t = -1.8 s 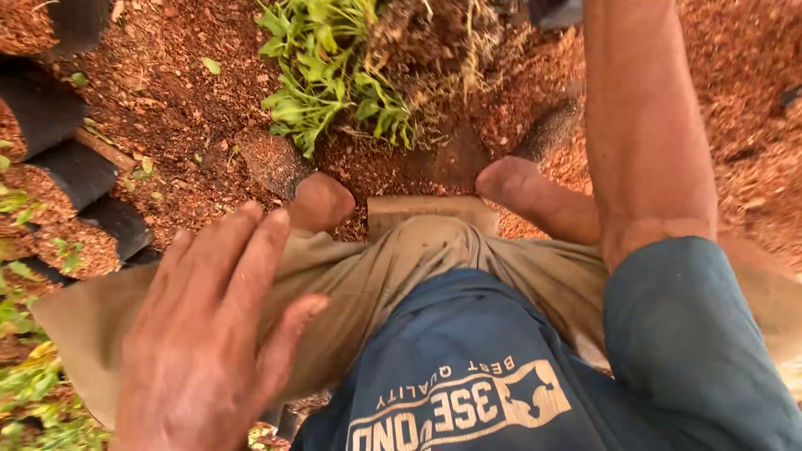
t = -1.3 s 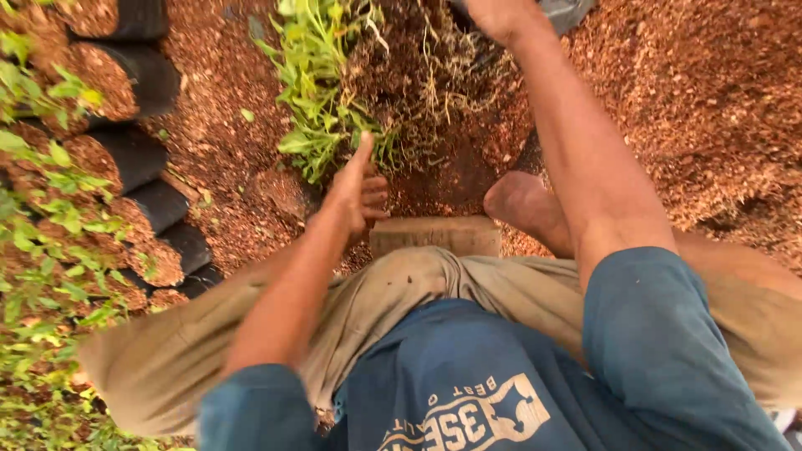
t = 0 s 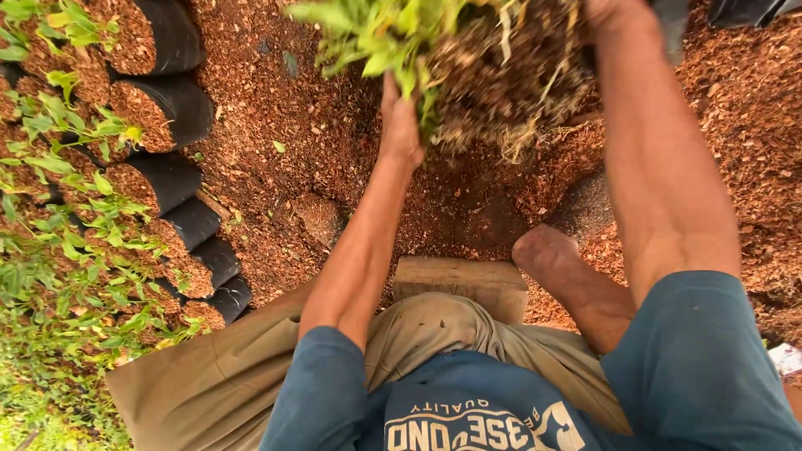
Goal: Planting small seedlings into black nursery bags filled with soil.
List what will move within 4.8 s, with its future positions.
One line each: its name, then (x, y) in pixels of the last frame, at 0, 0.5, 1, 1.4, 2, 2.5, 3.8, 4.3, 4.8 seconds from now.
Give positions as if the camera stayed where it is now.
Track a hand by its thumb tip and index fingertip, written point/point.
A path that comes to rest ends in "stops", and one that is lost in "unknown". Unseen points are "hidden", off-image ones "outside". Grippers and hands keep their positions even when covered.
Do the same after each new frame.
clump of leafy seedlings with roots: (464, 56) (473, 56) outside stops
black plastic nursery bag: (668, 28) (668, 28) (543, 47) (530, 75) (470, 103) (515, 132) (664, 137) (704, 191) (666, 217)
left hand: (424, 86)/(388, 67) (422, 32)/(363, 16) (377, 117)/(337, 106) (458, 114)/(442, 91) (498, 93)/(450, 52) (477, 109)/(475, 49) (617, 106)/(630, 74) (656, 173)/(670, 140) (623, 169)/(639, 144)

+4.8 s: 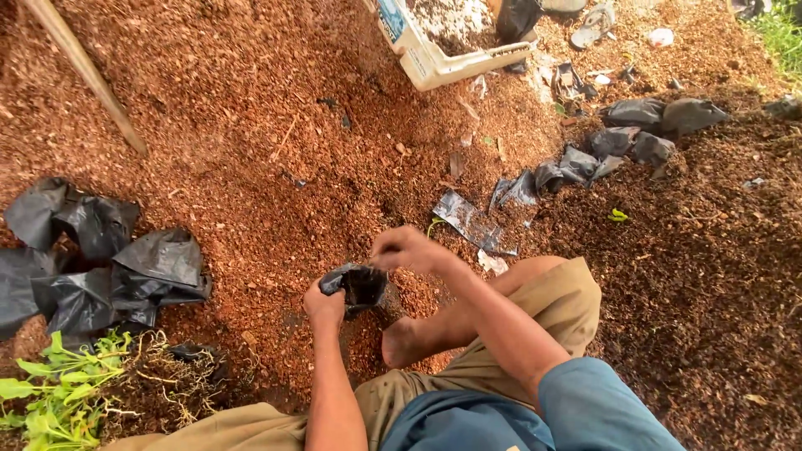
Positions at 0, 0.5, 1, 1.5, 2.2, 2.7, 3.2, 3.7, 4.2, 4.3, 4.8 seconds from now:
black plastic nursery bag: (357, 287) (364, 282) (361, 284) (355, 278) (328, 308) (318, 305) (315, 306) (313, 322) (308, 326) (307, 322) (308, 318)
left hand: (340, 291)/(330, 278) (343, 294)/(342, 267) (338, 294)/(329, 267) (334, 302)/(322, 282) (318, 337)/(306, 323) (314, 332)/(294, 323) (315, 336)/(289, 322) (314, 345)/(284, 329) (315, 349)/(284, 332) (316, 349)/(283, 333) (316, 350)/(275, 334)
right hand: (378, 261)/(375, 260) (369, 295)/(362, 294) (353, 296)/(356, 294) (349, 310)/(342, 305) (301, 267)/(293, 264) unknown

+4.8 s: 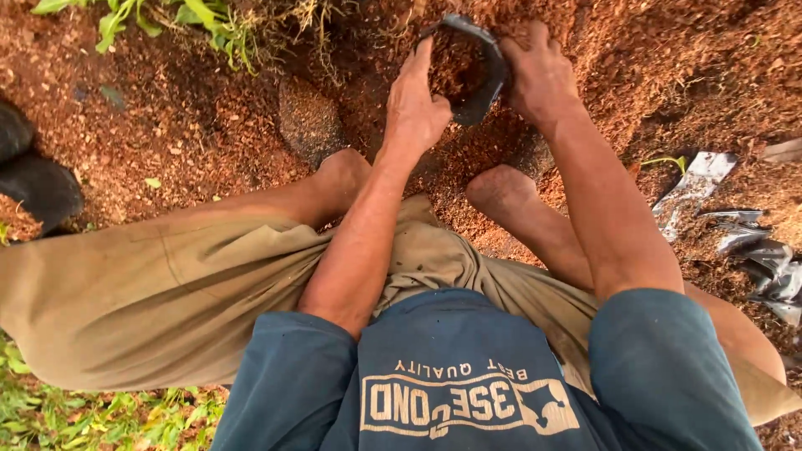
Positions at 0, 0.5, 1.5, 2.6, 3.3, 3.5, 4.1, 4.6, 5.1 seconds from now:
black plastic nursery bag: (464, 69) (462, 79) (461, 87) (465, 88) (457, 88) (457, 88) (457, 88) (472, 77) (466, 69)
single small green seedling: hidden hidden hidden hidden outside outside (467, 46) (507, 58) (468, 53)
left hand: (432, 107)/(420, 38) (434, 108)/(425, 44) (435, 113)/(429, 49) outside outside (441, 14)/(446, 1) (455, 62)/(470, 37) (458, 95)/(469, 78) (435, 94)/(443, 53)
right hand: (517, 90)/(503, 42) (514, 91)/(533, 29) (507, 81)/(506, 78) (481, 111)/(477, 112) (472, 47)/(469, 26) (448, 22)/outside (493, 42)/(497, 34) (527, 51)/(529, 40) (478, 81)/(480, 60)

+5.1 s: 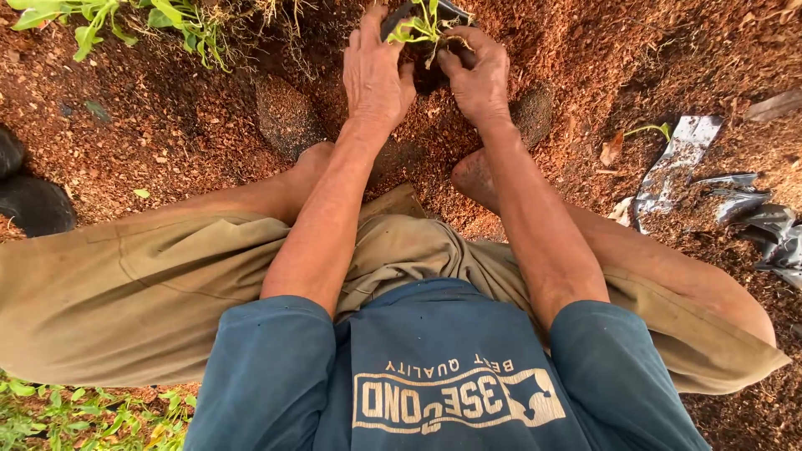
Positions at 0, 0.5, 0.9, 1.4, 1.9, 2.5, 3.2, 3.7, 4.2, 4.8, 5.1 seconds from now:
black plastic nursery bag: (427, 45) (436, 52) (437, 58) (436, 82) (444, 71) (433, 71) (428, 66) (435, 78) (438, 72) (427, 81) (431, 78)
single small green seedling: (427, 29) (431, 56) (435, 67) (433, 97) (445, 116) (443, 118) (437, 113) (435, 76) (444, 112) (439, 100) (450, 90)
left hand: (400, 73)/(403, 31) (412, 65)/(417, 47) (413, 80)/(422, 55) (419, 96)/(425, 85) (426, 101)/(431, 100) (417, 106)/(430, 104) (418, 107)/(427, 93) (419, 97)/(423, 79) (413, 114)/(430, 97) (402, 99)/(394, 72) (395, 95)/(393, 92)
right hand: (440, 56)/(440, 35) (429, 65)/(429, 59) (477, 43)/(489, 25) (496, 47)/(491, 46) (494, 79)/(476, 43) (476, 78)/(483, 37) (436, 69)/(429, 59) (494, 118)/(507, 52) (470, 82)/(470, 39) (448, 45)/(443, 49) (474, 62)/(477, 72)

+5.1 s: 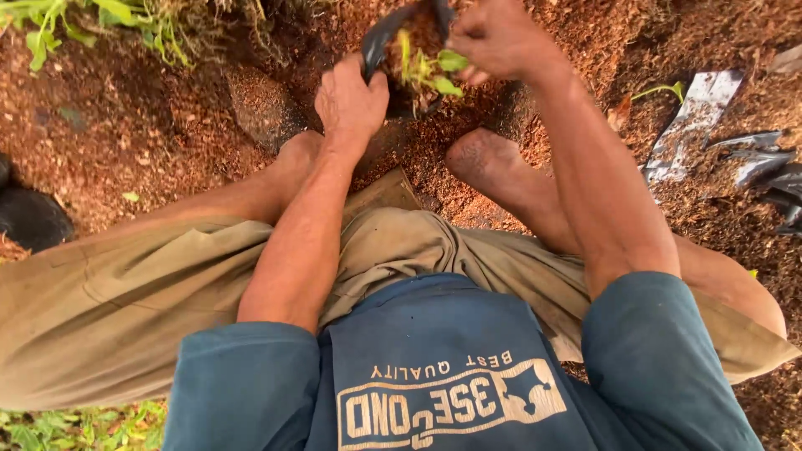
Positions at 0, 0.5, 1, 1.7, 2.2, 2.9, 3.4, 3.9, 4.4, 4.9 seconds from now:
black plastic nursery bag: (409, 58) (398, 59) (393, 70) (396, 68) (402, 72) (394, 94) (393, 88) (391, 86) stops
single small green seedling: (429, 69) (412, 69) (402, 79) (402, 100) (401, 108) (389, 120) (396, 115) (399, 117) (396, 106) (392, 101)
left hand: (372, 80)/(369, 77) (371, 62)/(336, 35) (365, 49)/(367, 18) (368, 74)/(365, 53) (374, 74)/(365, 50) (375, 80)/(362, 68) (361, 65)/(354, 46) (351, 65)/(354, 47) (365, 73)/(343, 62) (363, 69)/(351, 40)
right hand: (451, 36)/(456, 46) (479, 76)/(455, 45) (430, 68)/(404, 32) (427, 77)/(438, 51) (416, 108)/(423, 86) (466, 20)/outside (432, 90)/(417, 44) (400, 70)/(378, 62) (415, 61)/(399, 51) (423, 76)/(405, 61)

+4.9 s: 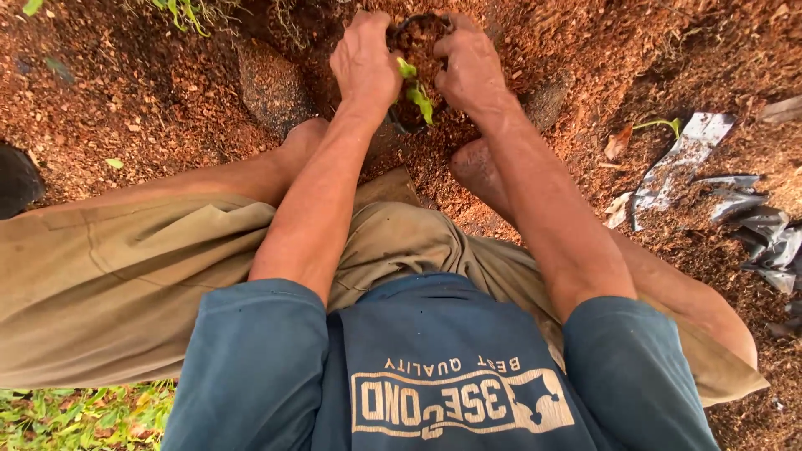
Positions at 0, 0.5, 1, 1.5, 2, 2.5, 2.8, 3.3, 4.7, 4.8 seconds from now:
black plastic nursery bag: (419, 70) (423, 78) (441, 46) (452, 28) (418, 41) (412, 57) (410, 57) (429, 54) (410, 49) (408, 50)
single small green seedling: (416, 91) (416, 99) (422, 66) (431, 41) (409, 78) (408, 91) (402, 83) (406, 28) (418, 17) (433, 42)
left hand: (393, 54)/(385, 22) (399, 65)/(396, 30) (397, 33)/(400, 12) (412, 5)/outside (419, 49)/outside (387, 32)/(391, 2) (389, 16)/(375, 9) (418, 33)/(392, 0) (427, 74)/outside (429, 82)/(417, 9)
right hand: (451, 71)/(435, 53) (450, 93)/(446, 76) outside (486, 61)/(484, 43) (462, 44)/outside (437, 45)/(424, 22) (440, 29)/(430, 32) (456, 69)/(457, 12) (464, 77)/(458, 43) (459, 58)/(460, 25)

